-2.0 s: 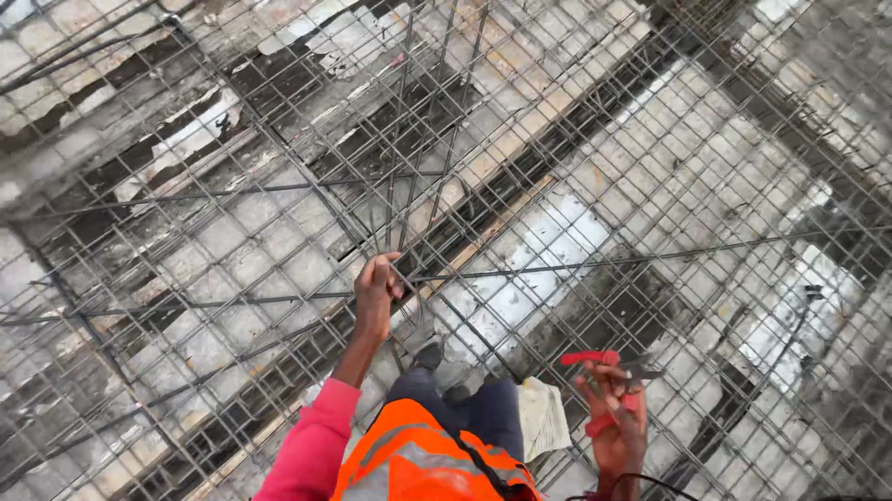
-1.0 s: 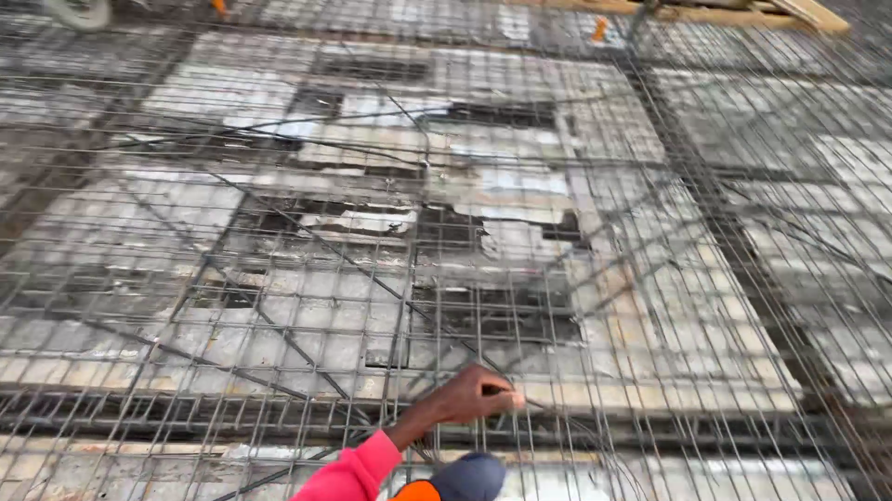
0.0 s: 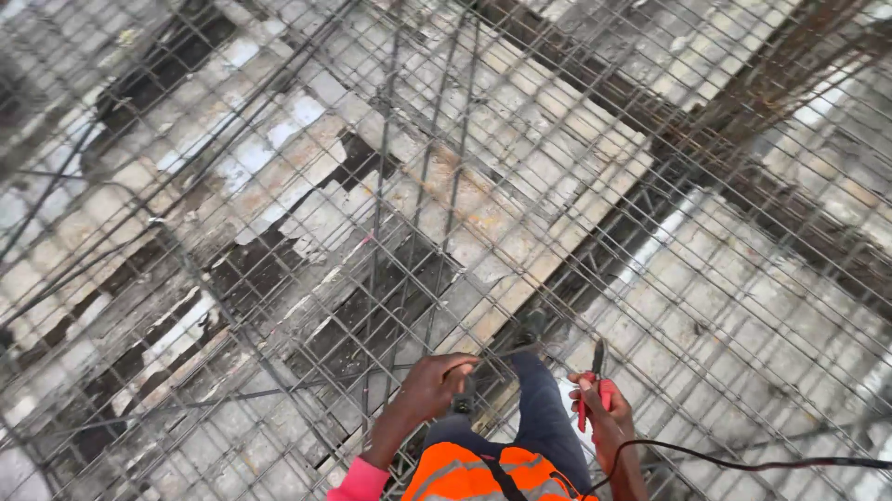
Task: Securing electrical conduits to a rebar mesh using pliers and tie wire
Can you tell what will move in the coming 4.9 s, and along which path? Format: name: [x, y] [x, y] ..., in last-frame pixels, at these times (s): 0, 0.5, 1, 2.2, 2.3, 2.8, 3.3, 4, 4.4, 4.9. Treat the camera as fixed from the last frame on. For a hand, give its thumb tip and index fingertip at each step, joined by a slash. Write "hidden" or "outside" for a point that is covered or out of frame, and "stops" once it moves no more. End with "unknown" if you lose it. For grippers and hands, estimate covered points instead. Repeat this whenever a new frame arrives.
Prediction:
red-handled pliers: [594, 385] [615, 244] [633, 118] outside outside outside outside outside outside outside
looped bundle of tie wire: [502, 355] hidden hidden [530, 23] outside outside outside outside outside outside

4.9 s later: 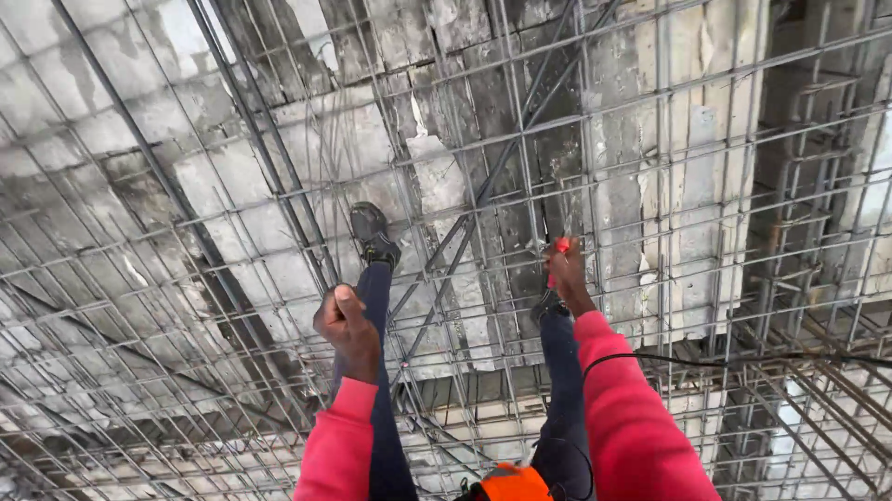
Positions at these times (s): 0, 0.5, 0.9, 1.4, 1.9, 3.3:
red-handled pliers: [562, 248] [526, 182] [532, 188] [524, 183] [525, 181] [210, 215]
looped bundle of tie wire: [332, 209] [410, 206] [360, 196] [377, 209] [370, 222] [84, 276]
left hand: [337, 294]/[360, 317] [373, 272]/[393, 297] [358, 268]/[382, 286] [361, 271]/[384, 291] [354, 279]/[378, 295] [137, 315]/[204, 308]
right hand: [551, 252]/[557, 247] [509, 179]/[530, 182] [515, 182]/[538, 180] [509, 178]/[529, 173] [521, 164]/[520, 165] [177, 248]/[212, 213]

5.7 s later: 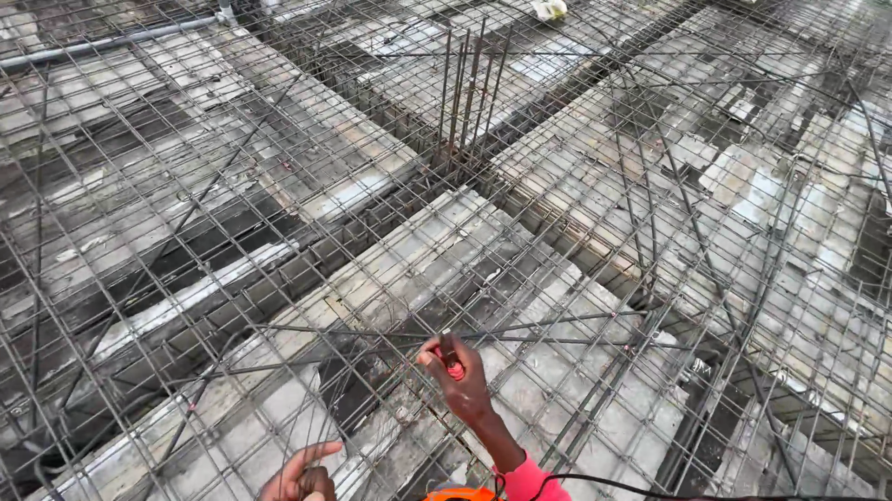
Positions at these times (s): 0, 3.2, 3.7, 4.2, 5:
red-handled pliers: [452, 362] outside outside outside [397, 500]
looped bundle of tie wire: [348, 390] [490, 468] [422, 433] [351, 425] [367, 432]
left hand: [326, 489]/[344, 435] [476, 466]/[489, 477] [418, 430]/[430, 441] [350, 418]/[364, 427] [381, 453]/[396, 457]
right hand: [423, 353]/[422, 353] outside outside outside/[399, 474] [379, 497]/[394, 469]

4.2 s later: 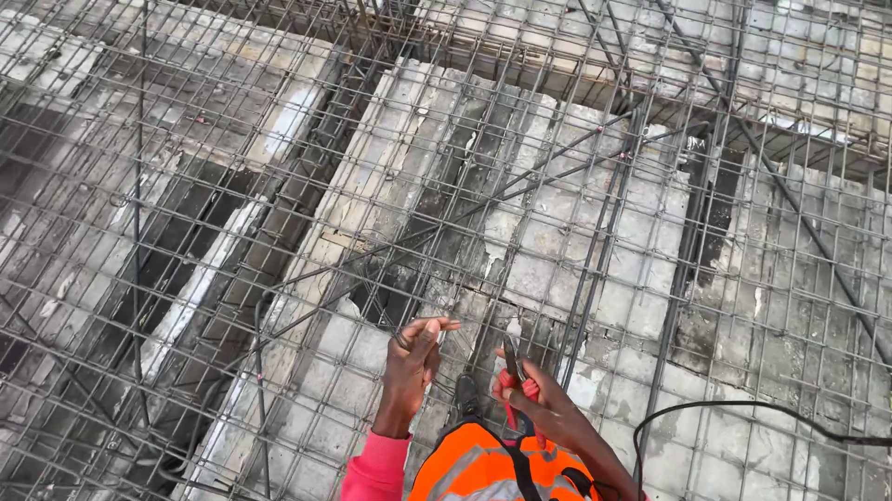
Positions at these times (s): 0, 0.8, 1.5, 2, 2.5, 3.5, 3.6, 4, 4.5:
red-handled pliers: [519, 385] [507, 369] [510, 364] [515, 365] [541, 364] [534, 351] [533, 348] [524, 366] [532, 363]
looped bundle of tie wire: [439, 327] [457, 326] [452, 331] [457, 333] [467, 341] [477, 334] [477, 329] [465, 335] [468, 338]
left hand: [435, 321]/[450, 323] [481, 338]/[494, 335] [470, 339]/[481, 342] [478, 337]/[494, 340] [503, 351]/[512, 346] [538, 335]/[533, 329] [535, 332]/[533, 327] [502, 373]/[519, 347] [519, 339]/[537, 346]
right hand: [506, 385]/[497, 349] [492, 373]/[490, 346] [501, 360]/[506, 334] [493, 360]/[499, 335] [511, 354]/[512, 336] [522, 351]/[521, 314] [525, 348]/[520, 315] [505, 363]/[504, 357] [519, 362]/[504, 353]

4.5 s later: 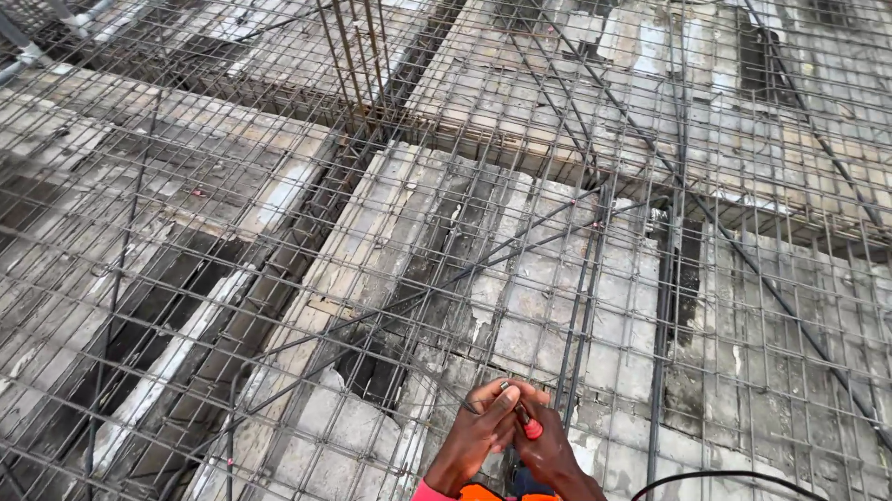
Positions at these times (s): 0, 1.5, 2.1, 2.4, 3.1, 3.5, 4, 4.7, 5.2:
red-handled pliers: [528, 420] [539, 415] [574, 405] [568, 363] [564, 292] [540, 265] [458, 284] [442, 330] [445, 324]
looped bundle of tie wire: [467, 390] [461, 458] [431, 408] [385, 335] [386, 163] [437, 132] [385, 184] [396, 227] [396, 227]
left hand: [517, 388]/[534, 396] [497, 446]/[522, 475] [451, 391]/[470, 393] [406, 336]/[416, 349] [394, 130]/[408, 146] [412, 128]/[422, 144] [379, 187]/[386, 191] [404, 301]/[403, 300] [418, 319]/[412, 310]
right hand: [515, 419]/[500, 411] [513, 416]/[519, 409] [554, 398]/[555, 389] [552, 354]/[553, 349] [552, 281]/[556, 280] [529, 257]/[536, 263] [445, 280]/[450, 285] [437, 330]/[445, 327] [441, 321]/[446, 317]

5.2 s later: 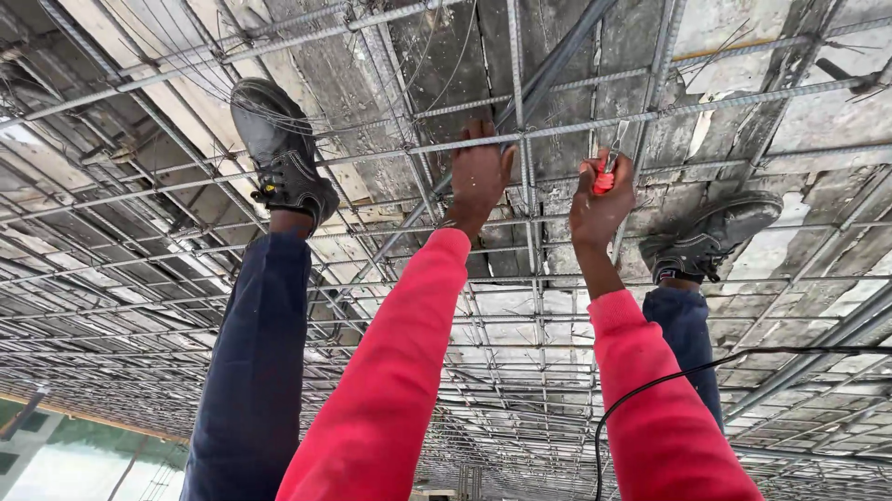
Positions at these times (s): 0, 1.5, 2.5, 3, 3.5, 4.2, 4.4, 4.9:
red-handled pliers: [605, 173] [569, 113] [661, 206] [650, 77] [589, 60] [598, 40] [599, 63] [574, 43]
left hand: [518, 145]/[489, 121] [501, 72]/[499, 60] [531, 69]/[538, 15] outside/[538, 28] [543, 13]/[551, 33] [554, 17]/[555, 12] [541, 10]/[539, 10] outside
right hand: [587, 162]/[599, 146] [573, 102]/[559, 101] [643, 193]/[657, 181] [644, 99]/[658, 69] [580, 78]/[595, 49] [589, 75]/[597, 49] [590, 98]/[602, 66] [570, 65]/[575, 63]

